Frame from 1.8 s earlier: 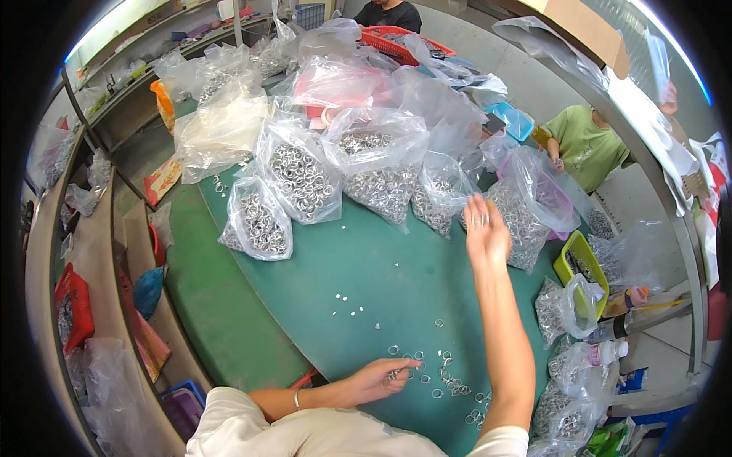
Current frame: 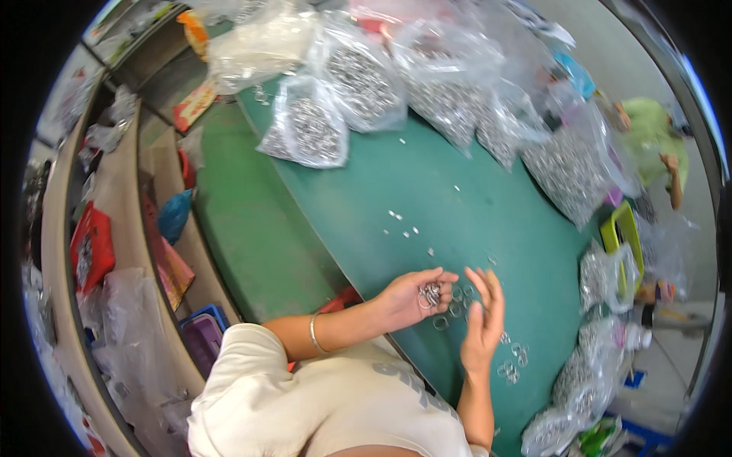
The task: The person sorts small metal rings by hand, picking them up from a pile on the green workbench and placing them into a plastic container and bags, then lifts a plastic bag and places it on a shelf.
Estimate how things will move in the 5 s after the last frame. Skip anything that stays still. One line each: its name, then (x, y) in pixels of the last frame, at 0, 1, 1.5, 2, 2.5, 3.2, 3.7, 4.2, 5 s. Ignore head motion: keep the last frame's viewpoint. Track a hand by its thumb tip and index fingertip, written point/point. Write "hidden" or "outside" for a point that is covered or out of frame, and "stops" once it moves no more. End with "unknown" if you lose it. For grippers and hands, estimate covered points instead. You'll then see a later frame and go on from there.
small pile of metal rings: (512, 361) (502, 356) (506, 356) (508, 359) (506, 356) (501, 351) (506, 354) (498, 352) (512, 364)
left hand: (435, 267)/(453, 277) (436, 327)/(463, 295) (457, 298)/(474, 293) (486, 344)/(501, 335) (466, 296)/(477, 298) (472, 304)/(486, 295) (477, 338)/(497, 323) (472, 318)/(478, 313) (457, 314)/(469, 304)
right hand: (476, 300)/(487, 270) (474, 366)/(512, 347) (504, 347)/(511, 345) (503, 349)/(512, 346) (492, 357)/(504, 347) (494, 341)/(505, 334) (501, 345)/(508, 339) (490, 344)/(497, 340) (549, 416)/(556, 414)

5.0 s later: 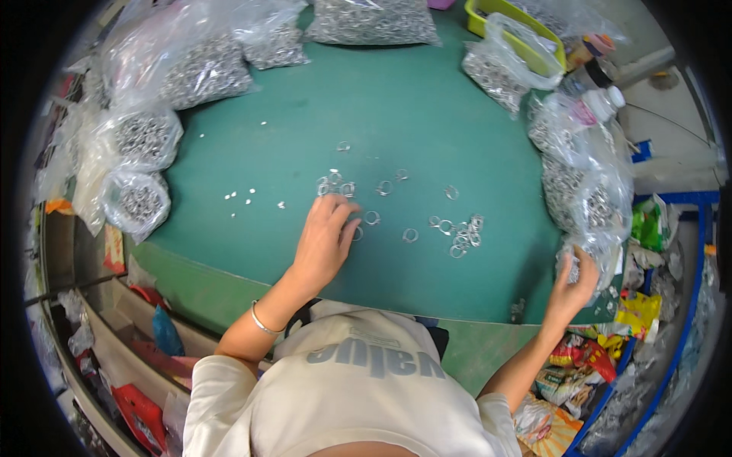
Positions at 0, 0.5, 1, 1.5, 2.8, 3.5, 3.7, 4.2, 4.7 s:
small pile of metal rings: (464, 234) (464, 234) (464, 234) (464, 234) (466, 235) (457, 241) (428, 243) (423, 245) (404, 231)
single silver ring: hidden hidden hidden hidden hidden hidden hidden (310, 218) (153, 96)
left hand: (358, 226)/(357, 208) (337, 216)/(333, 189) (305, 190)/(307, 181) (287, 210)/(287, 187) (329, 240)/(351, 220) (347, 224)/(374, 204) (352, 229)/(385, 216) (283, 203)/(321, 188) (152, 97)/(153, 77)
right hand: (568, 255)/(577, 247) (385, 225)/(384, 192) (417, 196)/(417, 190) (383, 215)/(375, 193) (475, 243)/(488, 215) (471, 262)/(482, 229) (422, 276)/(429, 232) (421, 261)/(410, 221) (409, 265)/(429, 211)

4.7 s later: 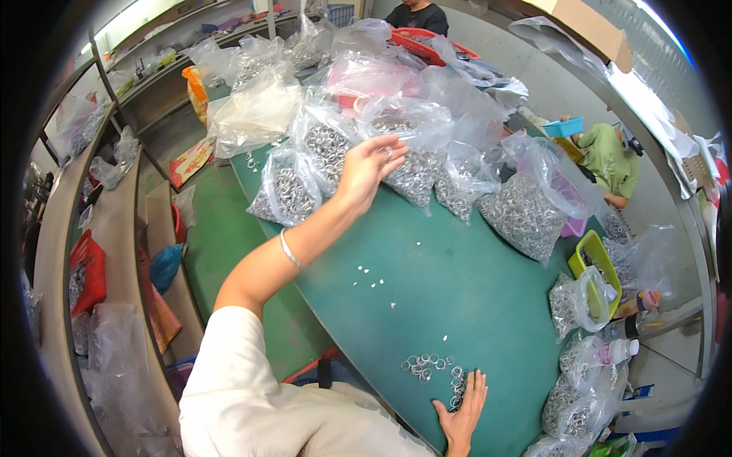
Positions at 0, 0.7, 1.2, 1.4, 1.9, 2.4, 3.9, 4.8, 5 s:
clear plastic container with white bits: hidden hidden hidden hidden hidden hidden (613, 383) (614, 429) (591, 417)
small pile of metal rings: (446, 377) (429, 370) (431, 383) (420, 378) (382, 390) hidden hidden hidden hidden
left hand: (388, 154)/(396, 139) (439, 347)/(459, 319) (379, 416)/(393, 409) (386, 380)/(396, 404) (388, 372)/(408, 392) (398, 408)/(402, 421) (547, 149)/(557, 152) (626, 417)/(611, 407) (593, 403)/(586, 398)
right hand: (432, 400)/(471, 375) (420, 396)/(454, 360) (415, 408)/(455, 371) (400, 403)/(422, 363) (376, 409)/(373, 392) (364, 424)/(365, 414) (619, 400)/(610, 410) outside/(612, 455) (607, 454)/(604, 450)

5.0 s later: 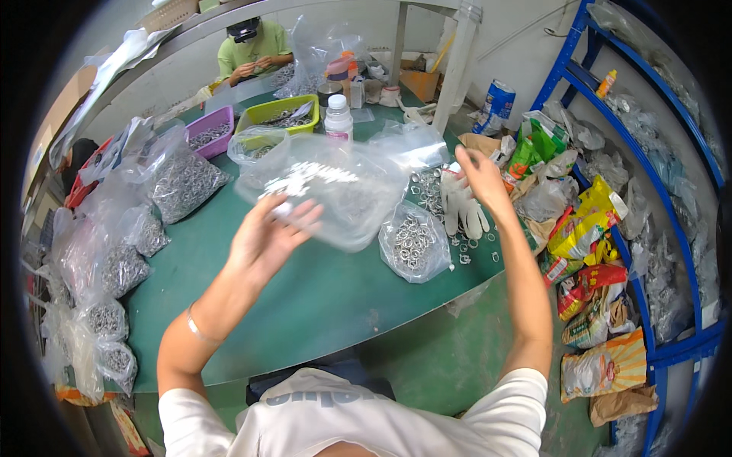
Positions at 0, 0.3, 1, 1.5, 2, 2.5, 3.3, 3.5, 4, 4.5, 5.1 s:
clear plastic container with white bits: (323, 189) (194, 286) (218, 427) (240, 393) (237, 396) (233, 396) (232, 395) (231, 398) (233, 403) (190, 419) (274, 209)
white work glove with red cuff: (461, 202) (455, 189) (255, 254) (195, 270) (170, 335) (195, 330) (139, 309) (146, 309) (207, 391) (453, 196) (463, 203)
left hand: (281, 193)/(291, 194) (168, 315)/(177, 306) (220, 449)/(218, 440) (236, 408)/(233, 398) (231, 408)/(226, 396) (227, 410)/(224, 398) (229, 407)/(225, 397) (226, 408)/(223, 398) (230, 414)/(228, 400) (186, 445)/(192, 435) (221, 213)/(236, 207)
right hand: (454, 154)/(461, 156) (464, 194)/(467, 194) (289, 221)/(287, 208) (205, 279)/(204, 253) (195, 339)/(180, 336) (231, 325)/(217, 316) (148, 302)/(143, 294) (156, 314)/(147, 309) (215, 399)/(198, 388) (470, 190)/(480, 175) (448, 194)/(458, 181)

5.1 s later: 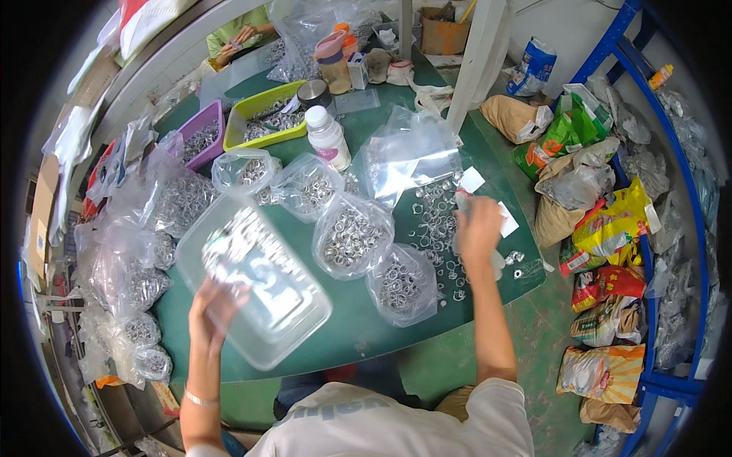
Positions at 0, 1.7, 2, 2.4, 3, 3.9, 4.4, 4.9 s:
clear plastic container with white bits: (254, 280) (391, 148) stops
tangled cluster of metal rings: hidden hidden hidden (439, 264) (427, 283) (380, 334) (396, 386) (420, 378)
left hand: (208, 291)/(224, 263) (378, 188)/(379, 159) (396, 297)/(415, 275) (429, 287)/(427, 256) (427, 298)/(432, 274) (372, 355)/(372, 338) (383, 399)/(377, 396) (407, 386)/(405, 384)
right hand: (458, 214)/(471, 200) (438, 271)/(443, 255) (428, 264)/(425, 249) (445, 273)/(443, 258) (437, 283)/(422, 275) (396, 323)/(387, 320) (406, 378)/(402, 370) (433, 374)/(422, 370)

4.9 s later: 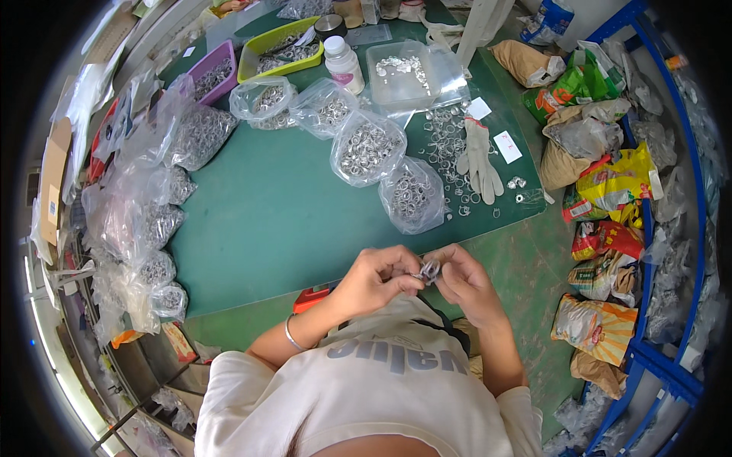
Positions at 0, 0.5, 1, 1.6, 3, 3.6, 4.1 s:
tangled cluster of metal rings: (429, 271) (422, 271) (413, 287) (400, 296) (383, 256) (382, 260) (381, 263)
left hand: (417, 278)/(415, 276) (409, 284)/(413, 280) (396, 302)/(396, 295) (383, 310)/(382, 303) (372, 262)/(378, 256) (366, 257)/(378, 252) (367, 276)/(371, 247)
right hand: (440, 268)/(431, 263) (430, 267)/(426, 254) (421, 281)/(410, 270) (404, 287)/(401, 281) (392, 253)/(386, 248) (391, 258)/(386, 253) (383, 276)/(381, 246)

